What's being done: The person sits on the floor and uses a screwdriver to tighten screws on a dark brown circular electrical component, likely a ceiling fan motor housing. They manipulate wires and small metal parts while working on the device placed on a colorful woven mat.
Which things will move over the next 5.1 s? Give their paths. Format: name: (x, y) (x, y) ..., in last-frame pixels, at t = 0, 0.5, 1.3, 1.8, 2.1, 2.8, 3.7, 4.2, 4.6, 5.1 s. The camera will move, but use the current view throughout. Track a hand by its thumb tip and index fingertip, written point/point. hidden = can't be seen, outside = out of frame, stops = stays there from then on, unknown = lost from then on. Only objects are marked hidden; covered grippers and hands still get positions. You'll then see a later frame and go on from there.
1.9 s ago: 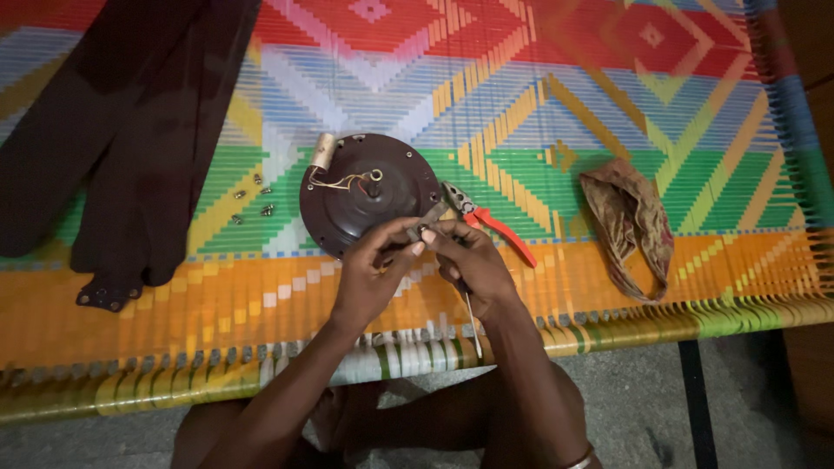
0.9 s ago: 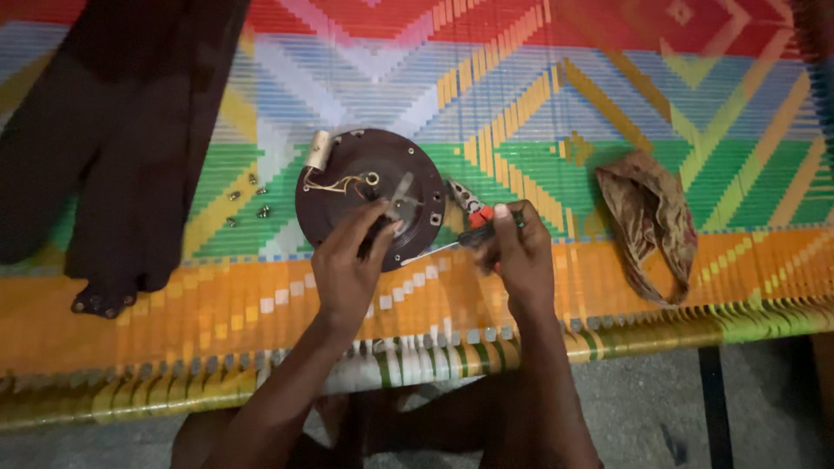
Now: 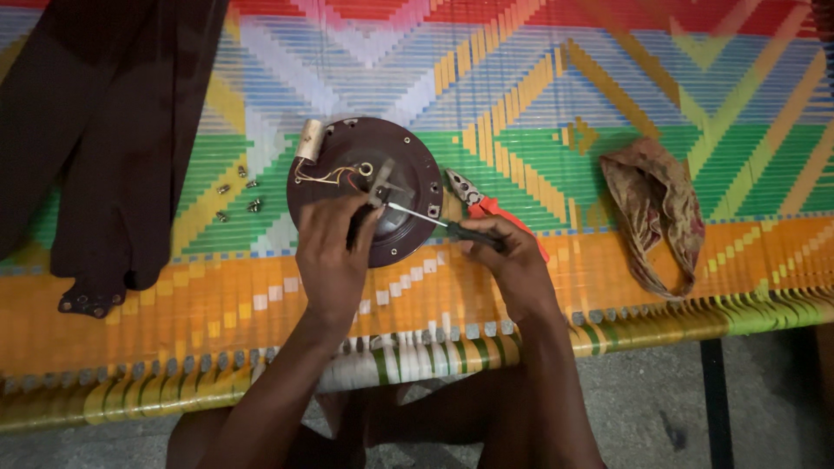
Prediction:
black-handled screwdriver: (450, 228) (442, 221) (440, 221) stops
right hand: (468, 247)/(462, 226) (455, 241)/(454, 221) (454, 241)/(453, 224) (449, 241)/(449, 227) (446, 236)/(451, 220) (440, 238)/(439, 222) (439, 233)/(445, 219) (440, 234)/(443, 221) (435, 238)/(446, 224) (440, 232)/(448, 219)

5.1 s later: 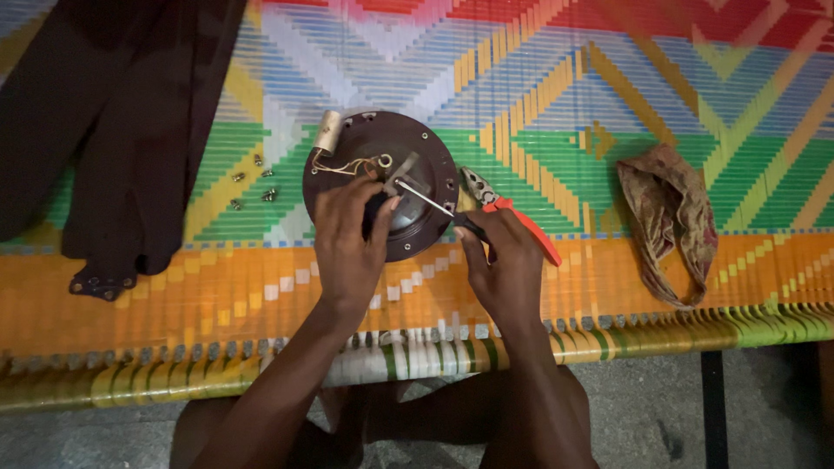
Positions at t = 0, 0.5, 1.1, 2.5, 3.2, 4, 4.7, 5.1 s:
right hand: (458, 229)/(466, 216) (453, 227)/(470, 221) (456, 224)/(467, 217) (444, 228)/(462, 229) (440, 236)/(465, 243) (435, 238)/(455, 228) (455, 213)/(467, 207) (454, 219)/(469, 212)

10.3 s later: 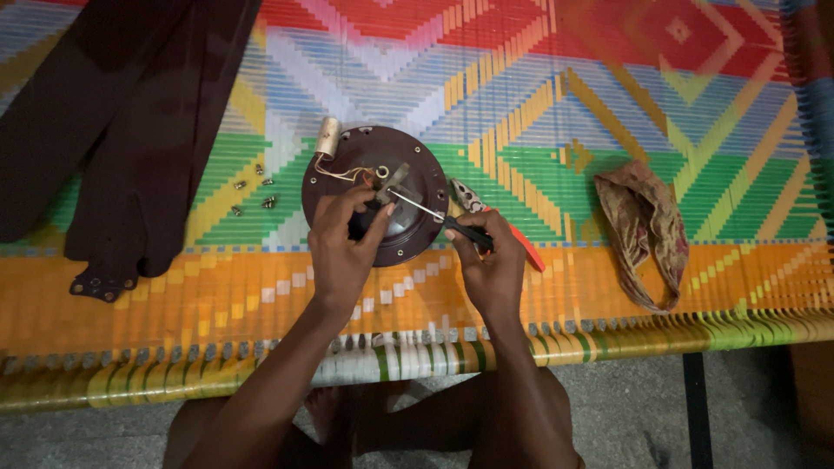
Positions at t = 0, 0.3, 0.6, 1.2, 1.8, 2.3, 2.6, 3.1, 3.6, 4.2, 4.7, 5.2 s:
black-handled screwdriver: (444, 220) (445, 219) (443, 222) (443, 223) (438, 220) (440, 214) (442, 216) (433, 222) (431, 224) (426, 225) (430, 221) (450, 225)
left hand: (390, 210)/(371, 193) (391, 209)/(373, 191) (392, 211)/(374, 192) (388, 208)/(375, 192) (388, 207)/(375, 191) (386, 205)/(372, 191) (385, 205)/(370, 190) (386, 203)/(370, 190) (380, 200)/(369, 191) (380, 200)/(371, 190) (373, 200)/(369, 189) (369, 200)/(364, 188)
right hand: (449, 231)/(461, 224) (449, 231)/(463, 226) (447, 236)/(461, 229) (439, 233)/(449, 219) (442, 219)/(444, 226) (437, 224)/(455, 219) (438, 221)/(454, 218) (433, 233)/(447, 220) (429, 231)/(442, 233) (428, 223)/(432, 234) (430, 225)/(434, 227) (454, 235)/(457, 226)

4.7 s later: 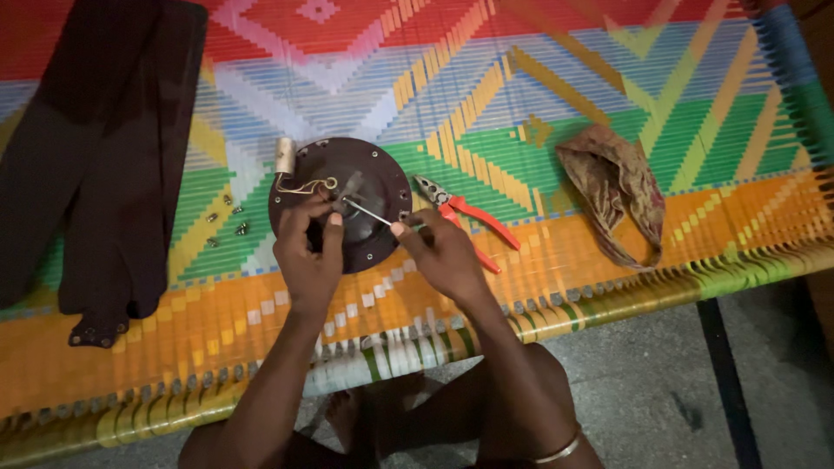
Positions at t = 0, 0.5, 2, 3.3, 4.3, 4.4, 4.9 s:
black-handled screwdriver: (395, 227) (414, 227) (400, 173) hidden (395, 210) stops
left hand: (335, 215)/(329, 205) (330, 216)/(323, 205) (350, 218)/(330, 206) (351, 215)/(331, 212) (345, 219)/(337, 199) stops
right hand: (395, 230)/(402, 231) (420, 236)/(422, 227) (365, 163)/(372, 162) (385, 166)/(386, 173) (391, 212)/(387, 202) stops

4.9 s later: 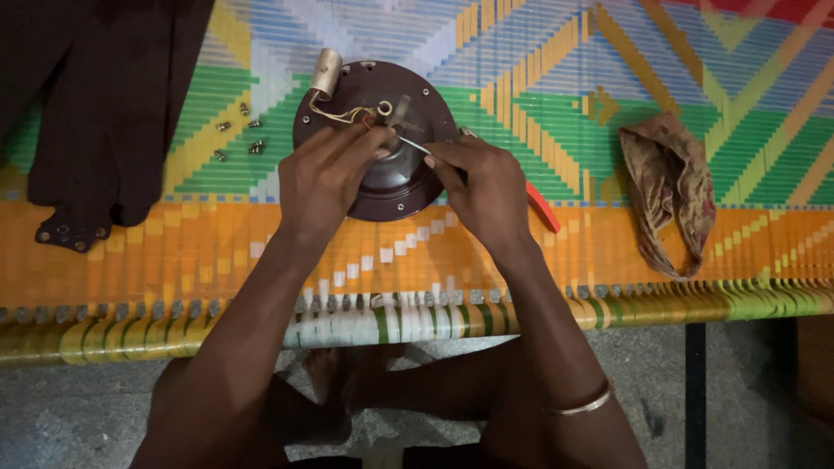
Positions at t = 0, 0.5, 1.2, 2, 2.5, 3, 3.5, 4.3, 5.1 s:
black-handled screwdriver: (437, 156) (436, 152) (426, 142) (421, 145) (425, 140) (428, 146) (426, 144) (418, 146) (438, 133)
dark fan rod with metal clamp: (392, 132) (390, 132) (386, 131) (388, 131) (391, 134) (394, 133) (394, 134) (393, 135) (370, 133)
left hand: (376, 152)/(384, 129) (385, 148)/(365, 119) (392, 147)/(371, 127) (392, 147)/(377, 133) (394, 150)/(375, 126) (397, 151)/(378, 135) (398, 151)/(380, 128) (395, 156)/(378, 133) (357, 137)/(344, 151)
right hand: (430, 161)/(427, 148) (435, 158)/(429, 145) (441, 156)/(432, 142) (442, 163)/(431, 154) (444, 151)/(435, 139) (442, 156)/(433, 148) (446, 155)/(431, 142) (433, 152)/(426, 148) (433, 133)/(446, 137)

